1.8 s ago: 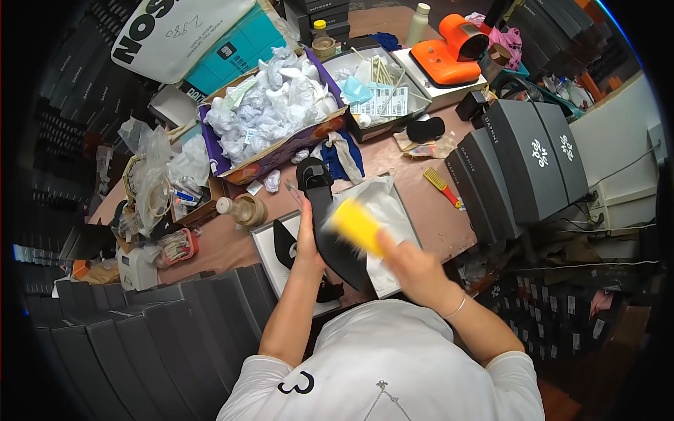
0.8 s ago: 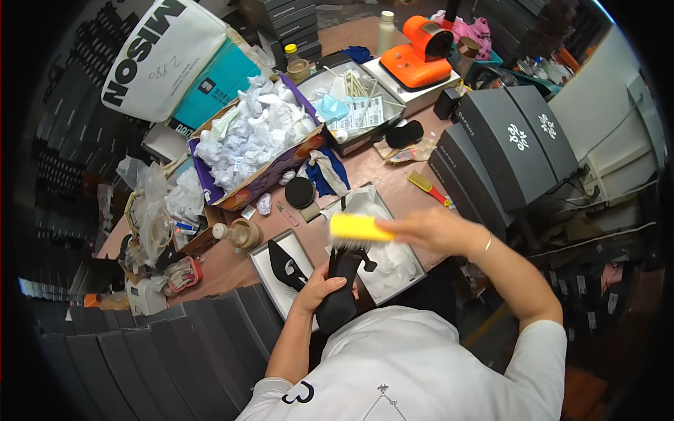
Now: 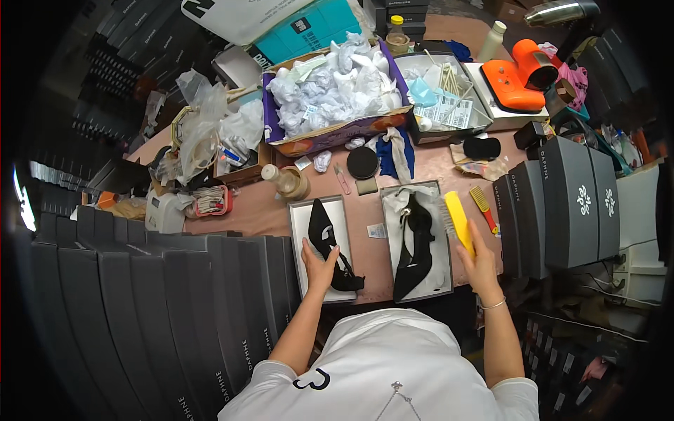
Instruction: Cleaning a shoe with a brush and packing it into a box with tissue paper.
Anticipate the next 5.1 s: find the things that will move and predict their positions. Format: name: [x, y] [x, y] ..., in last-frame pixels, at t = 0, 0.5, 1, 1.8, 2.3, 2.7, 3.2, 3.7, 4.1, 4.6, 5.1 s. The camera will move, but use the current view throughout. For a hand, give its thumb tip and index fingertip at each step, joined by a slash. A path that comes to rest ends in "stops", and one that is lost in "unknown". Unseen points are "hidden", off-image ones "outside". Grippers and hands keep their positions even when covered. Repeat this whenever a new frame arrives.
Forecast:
yellow cleaning brush: [458, 221] [414, 192] [481, 201] [477, 253] [473, 257] [382, 297] [368, 263] [406, 282] [415, 260] [414, 239] [415, 224]
black high-heeled shoe: [330, 247] [399, 279] [390, 265] [387, 276] [396, 278] [393, 266] [373, 230] [331, 217] [335, 223] [335, 222] [378, 238]
left hand: [335, 247]/[308, 234] [395, 282]/[411, 282] [377, 239]/[411, 262] [361, 253]/[406, 266] [369, 259]/[411, 270] [367, 243]/[404, 255] [342, 195]/[378, 209] [300, 183]/[336, 183] [330, 191]/[340, 184] [326, 192]/[348, 179] [379, 235]/[389, 225]
right hand: [460, 249]/[473, 220] [415, 219]/[409, 198] [469, 234]/[479, 211] [481, 282]/[482, 260] [474, 292]/[476, 269] [435, 294]/[424, 277] [409, 278]/[407, 253] [419, 303]/[414, 283] [417, 293]/[422, 267] [413, 276]/[426, 245] [391, 257]/[392, 249]

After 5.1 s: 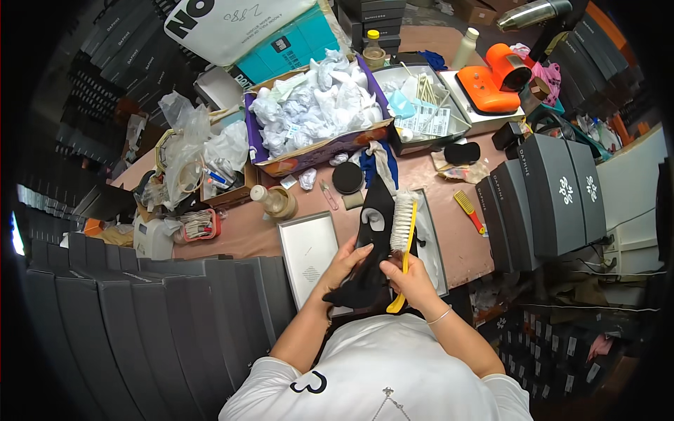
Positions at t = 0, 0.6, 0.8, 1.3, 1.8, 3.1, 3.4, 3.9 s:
yellow cleaning brush: [403, 234] [368, 288] [420, 230] [441, 203] stops
black high-heeled shoe: [370, 250] [351, 231] [359, 235] [349, 237] [373, 246] [369, 276] [375, 274] [416, 262]
left hand: [370, 248]/[378, 237] [352, 232]/[370, 235] [362, 232]/[376, 242] [350, 231]/[370, 234] [363, 270]/[348, 242] [369, 286]/[366, 281] [376, 282]/[376, 274] [352, 241]/[364, 240]
right hand: [384, 268]/[384, 260] [410, 285]/[405, 262] [435, 271]/[430, 250] [409, 265]/[421, 222] [375, 278]/[382, 239] [385, 285]/[394, 294] [378, 292]/[378, 257] [455, 256]/[447, 252]

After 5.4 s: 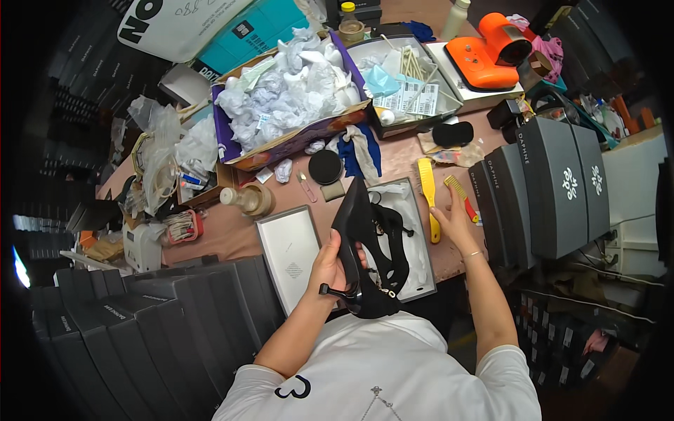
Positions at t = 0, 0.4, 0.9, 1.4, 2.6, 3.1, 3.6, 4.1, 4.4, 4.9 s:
yellow cleaning brush: [429, 192] [382, 260] [364, 256] [405, 192] [440, 192] [357, 271] [450, 204] [430, 222] stops
black high-heeled shoe: [358, 250] [356, 242] [354, 269] [367, 270] [337, 263] [333, 252] [337, 241] [331, 254] [420, 245] [449, 218]
left hand: [328, 228]/[352, 237] [331, 228]/[351, 230] [329, 243]/[352, 260] [347, 257]/[384, 279] [339, 270]/[350, 275] [335, 250]/[354, 255] [336, 238]/[352, 250] [331, 251]/[345, 249] [355, 265]/[358, 250] [400, 244]/[378, 221]
right hand: [433, 210]/[448, 186] [416, 259]/[415, 233] [406, 260]/[394, 243] [410, 217]/[404, 200] [422, 251]/[421, 229] [394, 290]/[386, 272] [454, 232]/[459, 211] [338, 315]/[337, 264] [430, 302]/[436, 280] [440, 270]/[451, 243]

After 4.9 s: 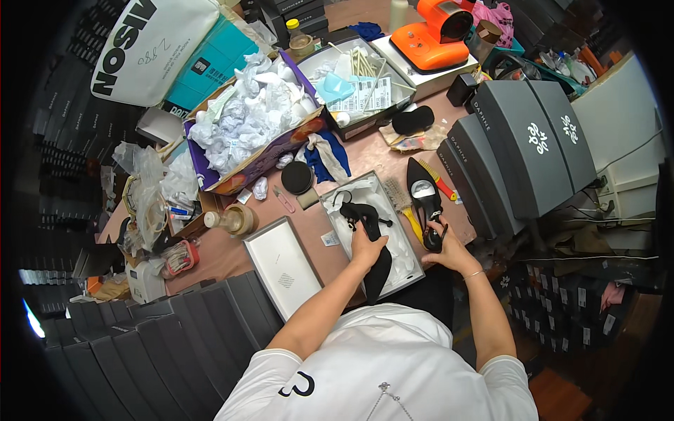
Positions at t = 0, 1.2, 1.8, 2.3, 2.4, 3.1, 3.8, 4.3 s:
black high-heeled shoe: [372, 242] [302, 282] [306, 275] [304, 276] [304, 276] [302, 275] [291, 283] [305, 305]
black high-heeled shoe: [427, 202] [420, 177] stops
left hand: [384, 236]/[359, 219] [324, 272]/[325, 249] [331, 299]/[344, 305] [346, 302]/[352, 304] [347, 303]/[352, 303] [347, 303]/[350, 302] [344, 302]/[336, 301] [338, 309]/[332, 309]
right hand: [427, 254]/[433, 226] [346, 285]/[352, 270] [350, 300]/[357, 307] [356, 300]/[358, 302] [356, 299]/[358, 304] [358, 300]/[357, 302] [350, 298]/[353, 296] [358, 304]/[354, 300]

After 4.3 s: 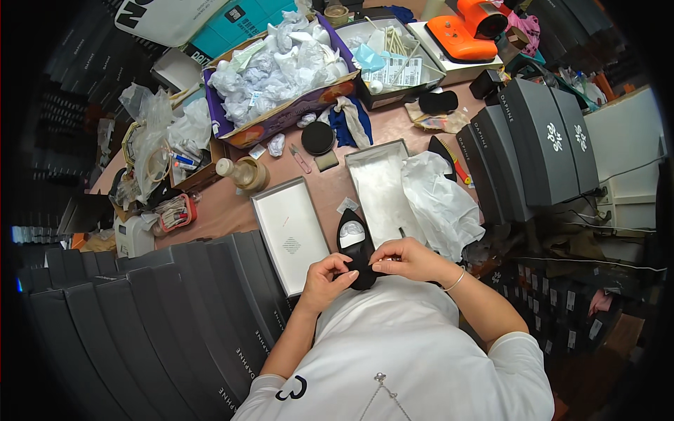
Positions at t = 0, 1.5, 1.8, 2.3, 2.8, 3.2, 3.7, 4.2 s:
black high-heeled shoe: [356, 250] [339, 237] [371, 207] [520, 209] [464, 215] [469, 238] [446, 214] [427, 216]
white tissue paper wrap: [440, 204] [440, 204] [440, 204] [419, 187] [376, 171] [379, 168] [426, 203] [374, 195]
left hand: [353, 275]/[347, 274] [333, 229]/[350, 231] [348, 208]/[355, 196] [368, 137]/[367, 130] [354, 228]/[365, 201] [357, 187]/[354, 179] [381, 209]/[378, 203] [385, 199]/[382, 192]
right hand: [378, 270]/[373, 266] [347, 294]/[346, 254] [392, 274]/[392, 233] [510, 254]/[519, 226] [474, 260]/[470, 248] [500, 266]/[480, 259] [468, 211]/[455, 201] [479, 211]/[448, 214]

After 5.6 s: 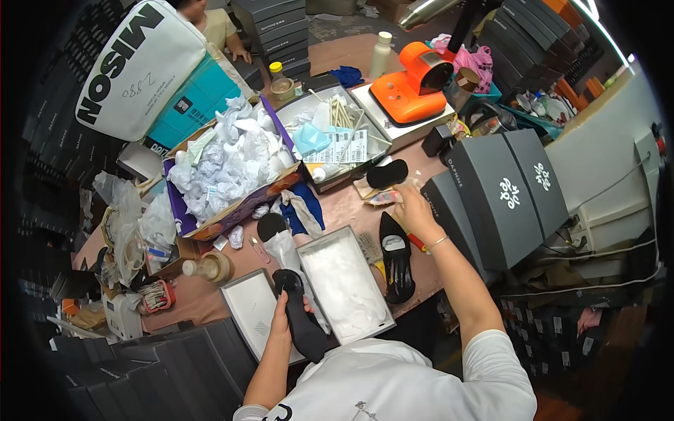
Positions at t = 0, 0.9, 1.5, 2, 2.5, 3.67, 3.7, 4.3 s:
black high-heeled shoe: [300, 316] [273, 332] [293, 333] [289, 328] [268, 317] [294, 301] [310, 309] [369, 322]
black oval sponge: [386, 174] [285, 223] [310, 346] [310, 362] [329, 359] [362, 190] [363, 198] [363, 198]
left hand: [283, 289]/[301, 291] [241, 316]/[277, 314] [257, 315]/[294, 314] [249, 303]/[284, 308] [228, 292]/[262, 294] [297, 329]/[303, 308] [305, 336]/[309, 310] [320, 346]/[296, 314]
right hand: [399, 203]/[397, 188] [288, 225]/[275, 217] [312, 349]/[298, 344] [317, 367]/[303, 364] [338, 369]/[322, 366] [344, 244]/[342, 212] [339, 264]/[332, 232] [410, 341]/[398, 323]

